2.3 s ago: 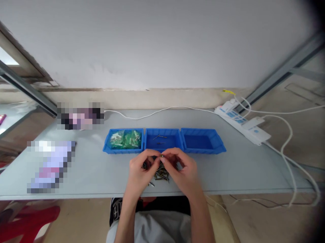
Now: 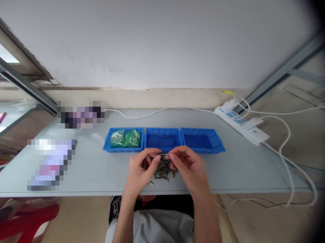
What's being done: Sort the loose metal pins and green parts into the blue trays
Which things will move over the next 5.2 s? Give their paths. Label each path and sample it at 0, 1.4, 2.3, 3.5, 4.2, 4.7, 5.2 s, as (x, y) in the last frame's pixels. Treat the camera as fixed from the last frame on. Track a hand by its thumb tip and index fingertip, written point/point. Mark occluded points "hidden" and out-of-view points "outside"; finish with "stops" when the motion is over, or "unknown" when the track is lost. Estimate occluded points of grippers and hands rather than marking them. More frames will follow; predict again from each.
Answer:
metal pin: hidden hidden (172, 165) (164, 152) (162, 155) (165, 143) hidden
left hand: (158, 155)/(161, 154) (157, 156)/(162, 155) (148, 150)/(154, 155) (157, 155)/(161, 155) (157, 156)/(161, 155) (149, 150)/(152, 148) (147, 150)/(153, 153)
right hand: (170, 153)/(170, 155) (162, 158)/(160, 157) (173, 166)/(173, 166) (169, 152)/(164, 153) (164, 158)/(162, 154) (173, 145)/(170, 140) (171, 162)/(168, 159)

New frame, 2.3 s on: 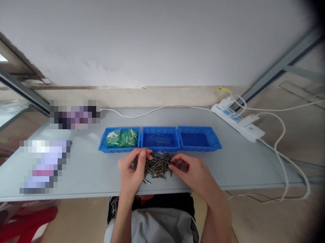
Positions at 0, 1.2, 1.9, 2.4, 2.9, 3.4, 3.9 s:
metal pin: (169, 164) (161, 151) (159, 154) (162, 143) hidden hidden hidden
metal pin: hidden hidden hidden hidden hidden (168, 163) (170, 155)
left hand: (144, 150)/(151, 154) (154, 155)/(158, 155) (154, 155)/(158, 155) (145, 150)/(149, 148) (143, 149)/(150, 153) stops
right hand: (171, 165)/(171, 165) (166, 152)/(161, 152) (161, 157)/(159, 154) (170, 144)/(167, 140) (169, 161)/(166, 158) (169, 165)/(170, 165) (172, 156)/(172, 159)

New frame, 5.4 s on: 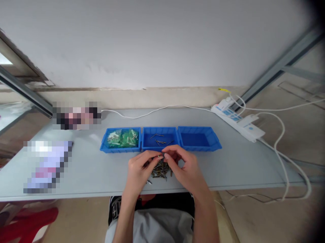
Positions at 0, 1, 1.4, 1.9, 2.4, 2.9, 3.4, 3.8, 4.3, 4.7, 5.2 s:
metal pin: hidden hidden hidden (163, 158) (155, 156) (154, 152) (151, 157) (154, 162) (157, 156) stops
left hand: (160, 157)/(162, 158) (146, 151)/(152, 149) (148, 151)/(154, 154) (148, 151)/(154, 155) (157, 156)/(160, 157) (154, 154)/(156, 156) (148, 159)/(150, 160) (151, 166)/(153, 165) (155, 159)/(155, 160) (156, 157)/(157, 157) (153, 156)/(155, 158)
right hand: (167, 155)/(163, 154) (177, 145)/(174, 141) (167, 159)/(163, 158) (167, 159)/(164, 161) (161, 155)/(161, 158) (159, 155)/(158, 158) (169, 157)/(164, 158) (156, 166)/(153, 163) (159, 160)/(156, 158) (160, 158)/(157, 156) (156, 156)/(154, 154)

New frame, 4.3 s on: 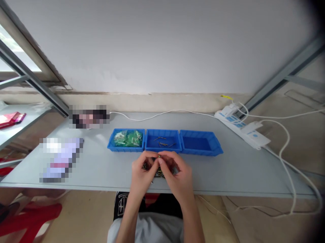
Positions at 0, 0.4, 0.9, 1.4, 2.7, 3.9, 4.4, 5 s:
metal pin: (159, 156) (160, 154) (158, 154) (158, 154) (163, 142) hidden hidden hidden
metal pin: hidden hidden hidden hidden hidden (165, 159) (160, 154) (158, 153)
left hand: (157, 159)/(157, 159) (158, 156)/(159, 157) (155, 156)/(157, 157) (155, 156)/(156, 156) (149, 149)/(151, 147) (147, 148)/(152, 153) (155, 152)/(157, 163) (157, 153)/(158, 153)
right hand: (161, 159)/(158, 157) (161, 157)/(159, 155) (158, 155)/(156, 153) (158, 155)/(155, 153) (168, 146)/(167, 142) (166, 160)/(166, 158) (161, 161)/(161, 154) (160, 158)/(159, 148)

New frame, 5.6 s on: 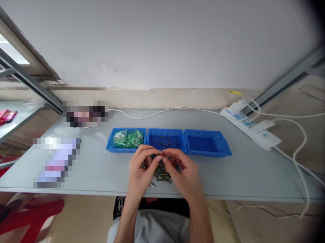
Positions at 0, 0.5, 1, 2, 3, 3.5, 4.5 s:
metal pin: hidden hidden hidden (172, 161) (163, 157) stops
left hand: (159, 155)/(160, 155) (161, 156)/(163, 156) (161, 157)/(164, 157) (145, 148)/(150, 148) (162, 158)/(166, 158) (162, 159)/(164, 159) (162, 159)/(163, 160)
right hand: (164, 158)/(162, 154) (169, 155)/(165, 154) (167, 158)/(164, 156) (173, 161)/(172, 160) (166, 158)/(163, 159) stops

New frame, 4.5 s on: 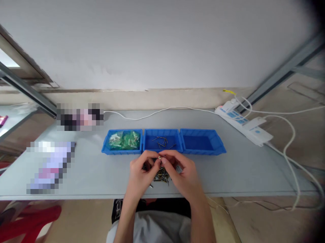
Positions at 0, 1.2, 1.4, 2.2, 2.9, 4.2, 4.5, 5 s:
metal pin: hidden hidden (169, 164) (163, 162) (161, 156) hidden hidden hidden
left hand: (159, 160)/(159, 161) (149, 152)/(154, 156) (150, 153)/(155, 157) (163, 164)/(167, 164) (157, 158)/(159, 160) (146, 154)/(148, 156) stops
right hand: (164, 159)/(158, 157) (171, 166)/(170, 161) (170, 166)/(168, 163) (167, 158)/(168, 163) (161, 159)/(160, 156) (181, 147)/(181, 141) (172, 166)/(169, 164) (160, 166)/(156, 163)

